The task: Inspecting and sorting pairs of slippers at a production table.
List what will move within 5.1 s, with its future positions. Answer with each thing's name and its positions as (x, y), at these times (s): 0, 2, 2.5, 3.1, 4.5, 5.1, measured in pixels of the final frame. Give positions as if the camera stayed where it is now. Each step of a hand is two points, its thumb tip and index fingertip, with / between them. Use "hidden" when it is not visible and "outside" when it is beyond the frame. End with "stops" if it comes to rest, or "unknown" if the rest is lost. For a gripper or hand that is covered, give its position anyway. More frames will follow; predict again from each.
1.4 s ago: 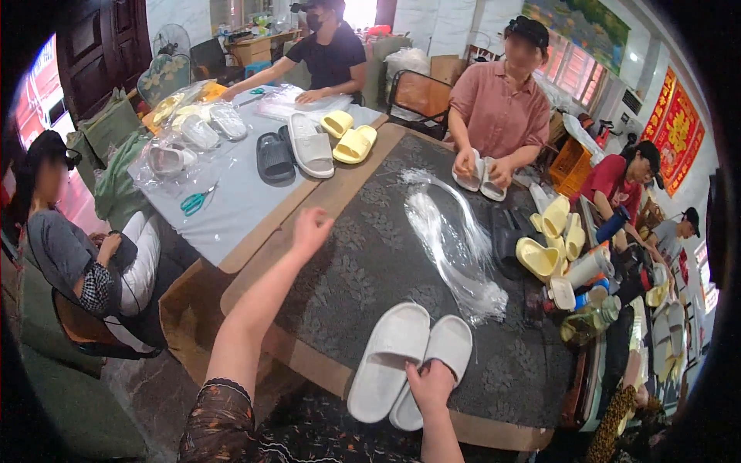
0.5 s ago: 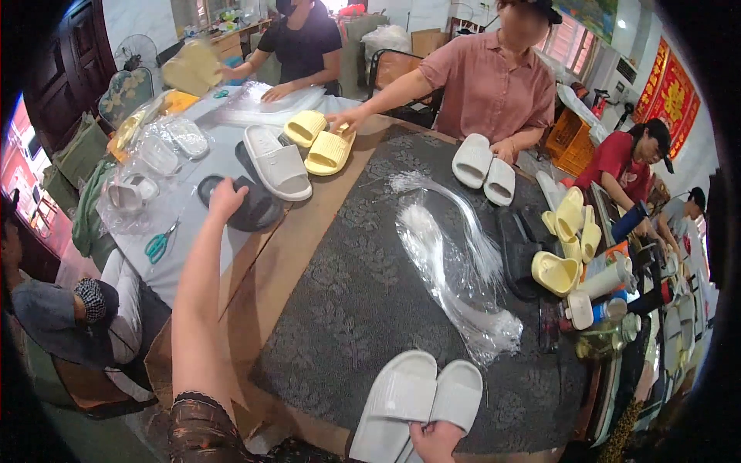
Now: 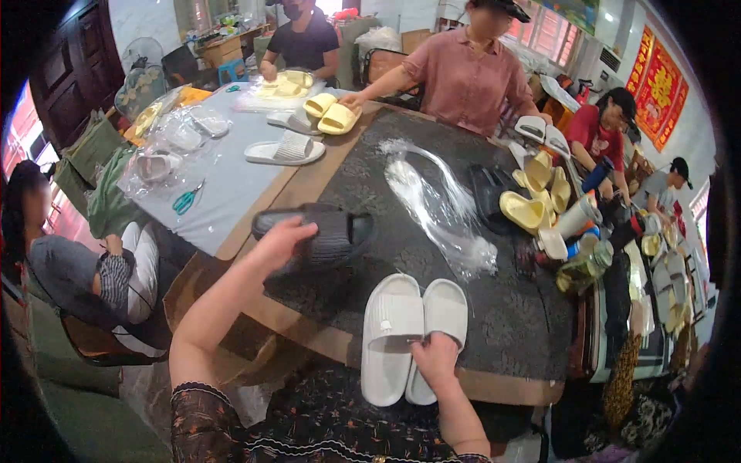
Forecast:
pair of white slippers: (412, 338) (545, 340) stops
pair of black slippers: (315, 235) (401, 331) stops
thin clear plastic tie: hidden (409, 271) (429, 257) (421, 263) stops
left hand: (315, 224)/(319, 225) (407, 274)/(404, 267) (415, 257)/(414, 255) (418, 264)/(417, 260) stops
right hand: (415, 344)/(427, 347) (446, 336)/(454, 311) (450, 304)/(456, 290) (425, 266)/(427, 262) stops

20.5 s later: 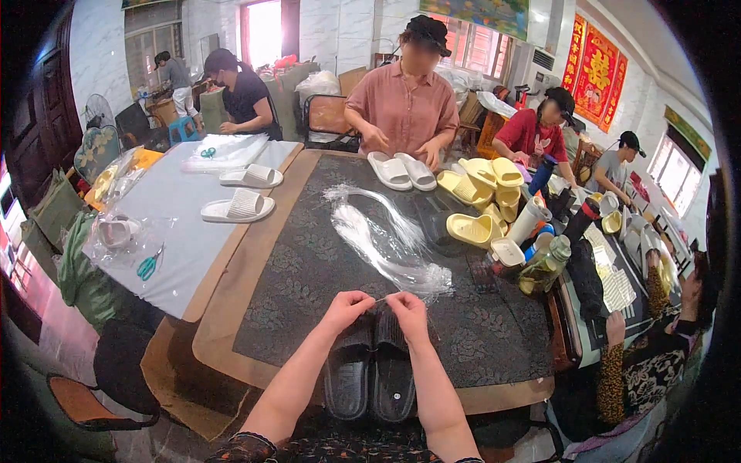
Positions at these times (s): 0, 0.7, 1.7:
thin clear plastic tie: (381, 300) (383, 299) (382, 316)
right hand: (388, 299)/(387, 302) (391, 297)/(390, 298) (384, 313)/(386, 317)

